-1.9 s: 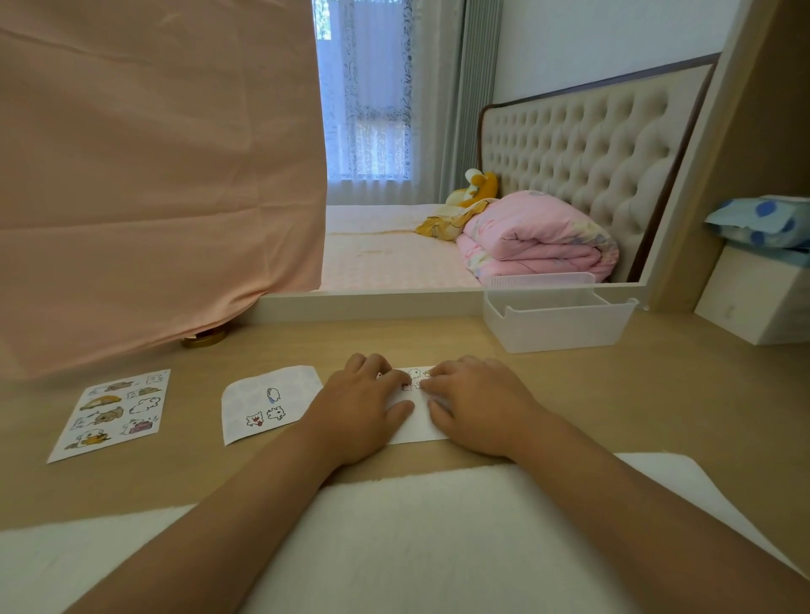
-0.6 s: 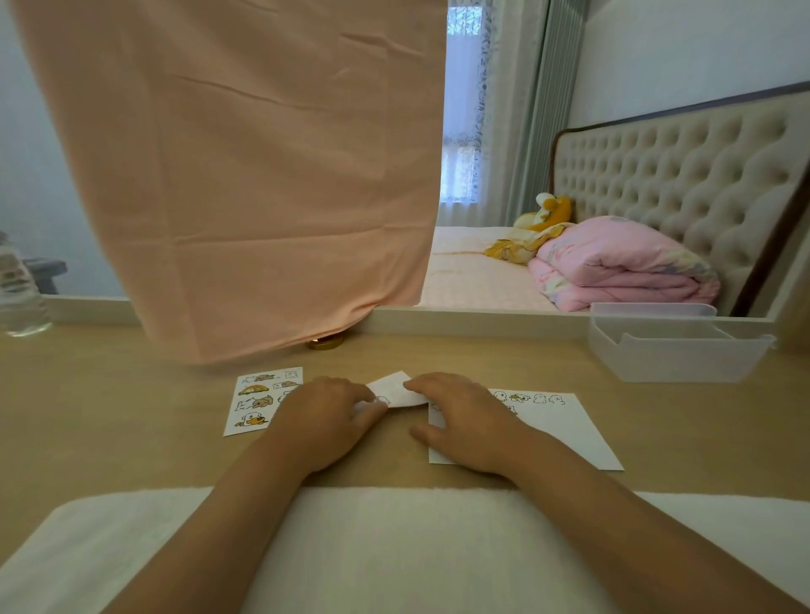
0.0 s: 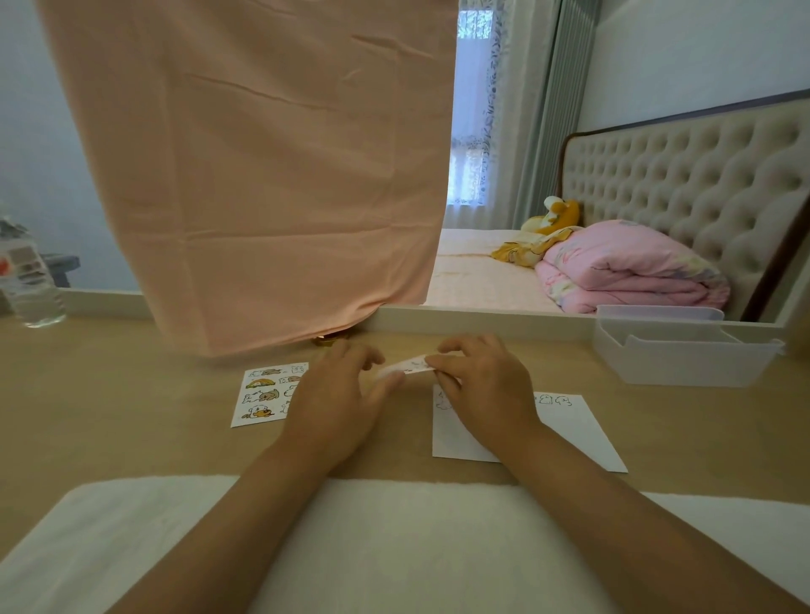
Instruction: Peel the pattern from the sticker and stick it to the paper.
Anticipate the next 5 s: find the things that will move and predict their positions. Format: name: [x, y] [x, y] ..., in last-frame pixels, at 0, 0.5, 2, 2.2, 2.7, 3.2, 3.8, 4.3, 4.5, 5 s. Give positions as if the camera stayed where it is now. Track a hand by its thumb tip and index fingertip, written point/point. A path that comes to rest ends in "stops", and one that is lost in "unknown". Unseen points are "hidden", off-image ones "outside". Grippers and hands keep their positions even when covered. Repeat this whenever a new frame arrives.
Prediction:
white sticker backing sheet: [408, 367] [410, 361] [400, 350] [400, 347] [397, 347] [393, 344] [397, 346] [395, 389] stops
white bear cartoon sticker: hidden [422, 376] hidden hidden hidden hidden hidden [398, 402] stops
blue-edged oval cartoon sticker: hidden [416, 354] hidden hidden [413, 344] [415, 343] [418, 343] [393, 387] stops
left hand: [399, 368]/[387, 362] [394, 366]/[399, 377] [405, 364]/[413, 365] [402, 366]/[410, 362] [397, 360]/[401, 356] [403, 358]/[403, 353] [393, 360]/[395, 358] [381, 362]/[368, 353] [394, 357]/[410, 374] [398, 375]/[404, 385]
right hand: [439, 371]/[429, 363] [424, 380]/[419, 360] [415, 364]/[410, 365] [414, 364]/[410, 364] [413, 368]/[405, 365] [417, 358]/[412, 358] [427, 360]/[422, 367] [425, 353]/[418, 349] [418, 364]/[413, 352] [412, 374]/[410, 352]

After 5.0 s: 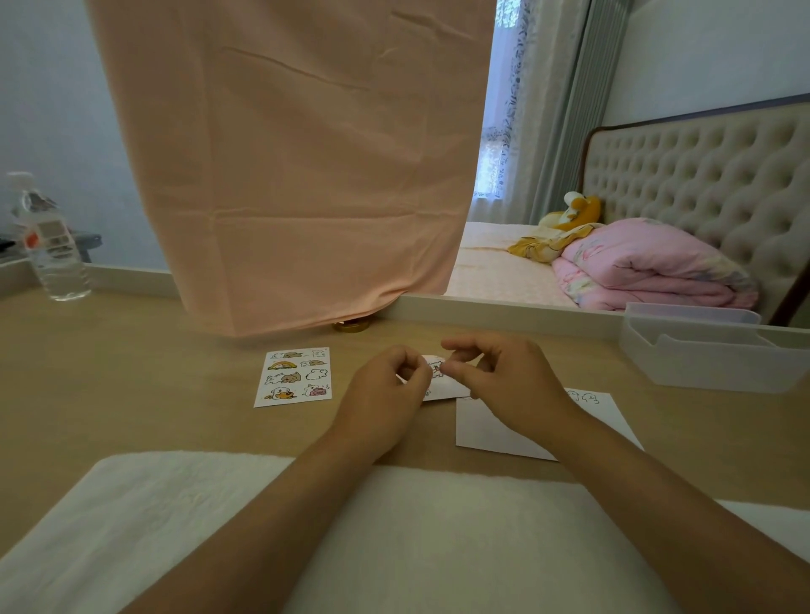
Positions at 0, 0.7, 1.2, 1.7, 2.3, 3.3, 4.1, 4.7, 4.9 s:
red-accented cartoon sticker: [435, 368] [514, 361] [567, 400] [553, 401] [550, 401] [556, 402] stops
left hand: [426, 363]/[432, 373] [465, 368]/[473, 365] [550, 415]/[542, 388] [549, 416]/[543, 389] [551, 418]/[550, 385] [552, 420]/[560, 402] [557, 423]/[546, 398] [424, 395]/[423, 354] [414, 402]/[406, 363]
right hand: [441, 363]/[439, 340] [521, 353]/[523, 362] [565, 390]/[576, 404] [552, 392]/[560, 404] [550, 396]/[556, 377] [578, 415]/[549, 393] [581, 415]/[560, 401] [478, 397]/[462, 378] [439, 399]/[427, 371]

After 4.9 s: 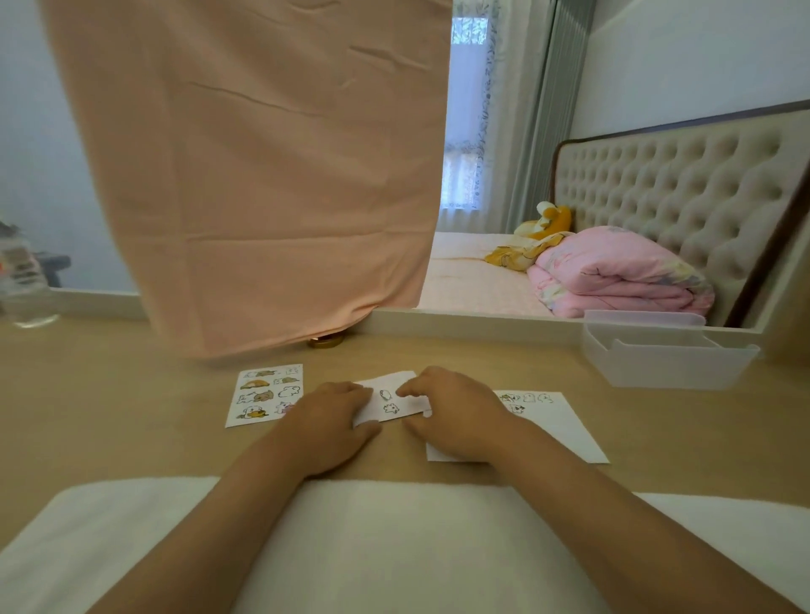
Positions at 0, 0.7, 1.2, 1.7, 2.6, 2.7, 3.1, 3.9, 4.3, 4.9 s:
white sticker backing sheet: [386, 396] [393, 385] [390, 361] [391, 353] [392, 363] [390, 359] [397, 382] [399, 407] [404, 395] [400, 397]
white bear cartoon sticker: [390, 409] [391, 386] [392, 367] [394, 360] [392, 359] [390, 359] [395, 362] [394, 369] [398, 364] [406, 363]
blue-edged oval cartoon sticker: [386, 395] [398, 373] [408, 355] [405, 349] [403, 351] [403, 351] hidden hidden hidden [411, 391]
left hand: [381, 415]/[374, 377] [391, 376]/[372, 382] [378, 368]/[393, 380] [384, 364]/[394, 364] [380, 365]/[391, 366] [378, 365]/[392, 367] [393, 368]/[400, 359] [390, 375]/[401, 372] [391, 375]/[400, 364] [378, 379]/[391, 360]
right hand: [405, 411]/[393, 384] [420, 378]/[418, 381] [393, 381]/[397, 371] [394, 373]/[394, 359] [390, 368]/[390, 360] [386, 372]/[388, 360] [398, 366]/[393, 352] [399, 368]/[387, 367] [405, 359]/[398, 361] [414, 354]/[405, 368]

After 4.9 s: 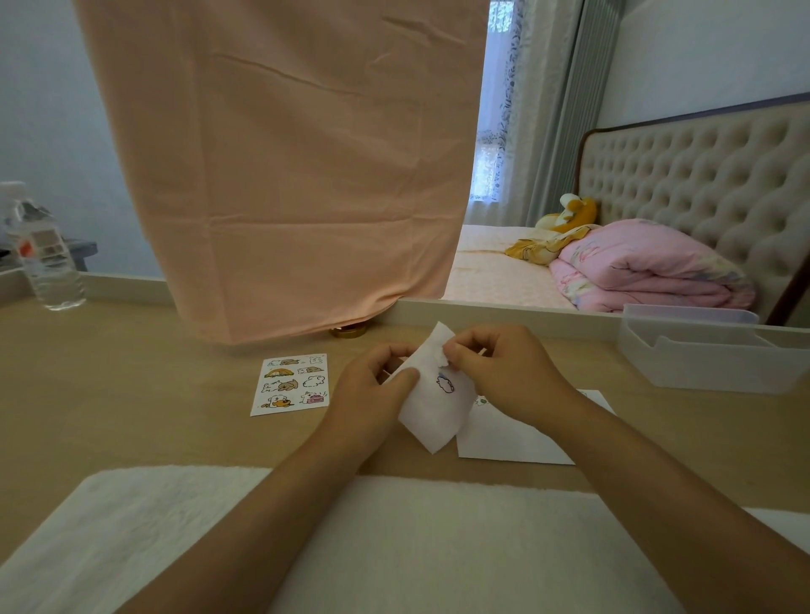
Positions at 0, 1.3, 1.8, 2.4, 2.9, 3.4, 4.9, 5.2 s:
white sticker backing sheet: [435, 390] [425, 410] stops
white bear cartoon sticker: [442, 354] [421, 359] [439, 354] [582, 379] [612, 401] [602, 404] [610, 402] [613, 402]
blue-edged oval cartoon sticker: [445, 384] [422, 402] stops
left hand: [411, 370]/[426, 350] [413, 355]/[421, 367] [424, 362]/[434, 357] [520, 387]/[524, 373] [568, 413]/[564, 396] [566, 417]/[564, 397] [562, 413]/[572, 406] [555, 413]/[563, 410]
right hand: [450, 345]/[440, 359] [437, 362]/[430, 347] [449, 348]/[441, 363] [564, 375]/[569, 389] [584, 398]/[593, 407] [575, 400]/[585, 409] [587, 420]/[565, 400] [594, 412]/[575, 401]

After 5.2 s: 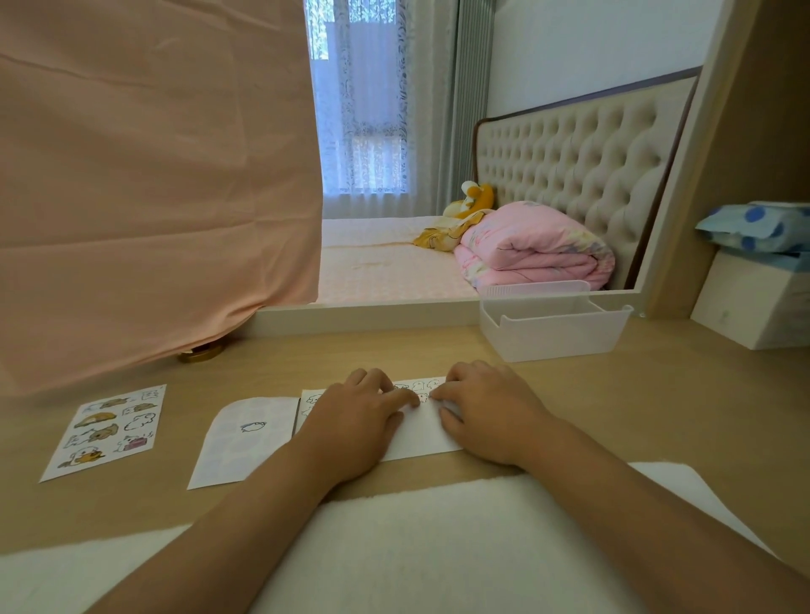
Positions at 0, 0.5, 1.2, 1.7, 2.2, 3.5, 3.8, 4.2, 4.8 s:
white sticker backing sheet: [246, 439] [246, 439] [247, 446] [243, 412] [250, 420] [245, 425] [239, 409] [247, 382] [262, 388]
white paper card: [414, 422] [414, 422] [379, 424] [270, 467] stops
blue-edged oval cartoon sticker: [253, 427] hidden hidden [258, 395] [251, 400] [236, 405] [243, 398] [251, 389] [255, 387]
left hand: [399, 410]/[414, 404] [354, 384]/[362, 374] [258, 459]/[264, 410] [241, 431]/[241, 363] [236, 423]/[246, 379] [224, 404]/[238, 402] [221, 388]/[198, 367] [249, 397]/[242, 366] [239, 403]/[247, 369]
right hand: [438, 402]/[427, 392] [379, 395]/[372, 377] [295, 448]/[258, 412] [309, 378]/[289, 383] [301, 399]/[274, 389] [246, 406]/[240, 410] [259, 383]/[252, 390] [254, 384]/[247, 390] [257, 384]/[253, 400]

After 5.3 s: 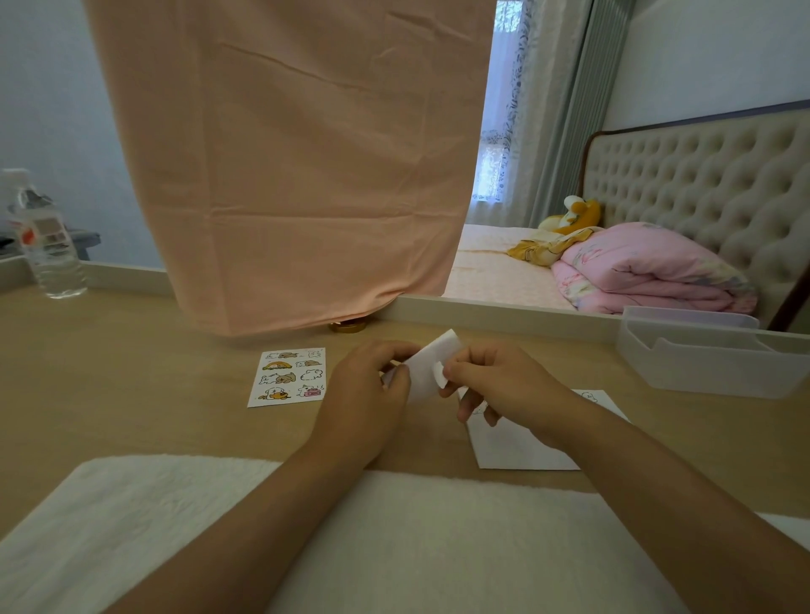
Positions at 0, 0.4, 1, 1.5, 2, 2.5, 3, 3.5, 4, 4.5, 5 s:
white sticker backing sheet: [425, 366] [426, 394] stops
white paper card: [551, 433] [551, 433] [551, 433] [551, 433] [551, 433] [551, 433] [551, 433] [551, 433] [551, 433] [551, 433] [640, 394]
blue-edged oval cartoon sticker: [439, 373] [443, 375] [429, 360] [437, 365] [578, 364] [605, 403] [602, 407] [600, 408] [609, 409] hidden hidden
left hand: [404, 366]/[424, 342] [440, 386]/[435, 361] [418, 351]/[428, 358] [424, 360]/[439, 368] [540, 390]/[542, 373] [589, 419]/[581, 397] [595, 418]/[579, 401] [589, 417]/[586, 393] [586, 411]/[597, 398] [588, 416]/[564, 402] [526, 416]/[508, 371]
right hand: [449, 369]/[443, 382] [448, 372]/[436, 382] [444, 355]/[435, 363] [444, 362]/[447, 373] [585, 360]/[588, 373] [603, 398]/[619, 408] [602, 403]/[622, 415] [603, 406]/[622, 411] [636, 386]/[623, 368] [587, 427]/[599, 384] [576, 424]/[559, 378]

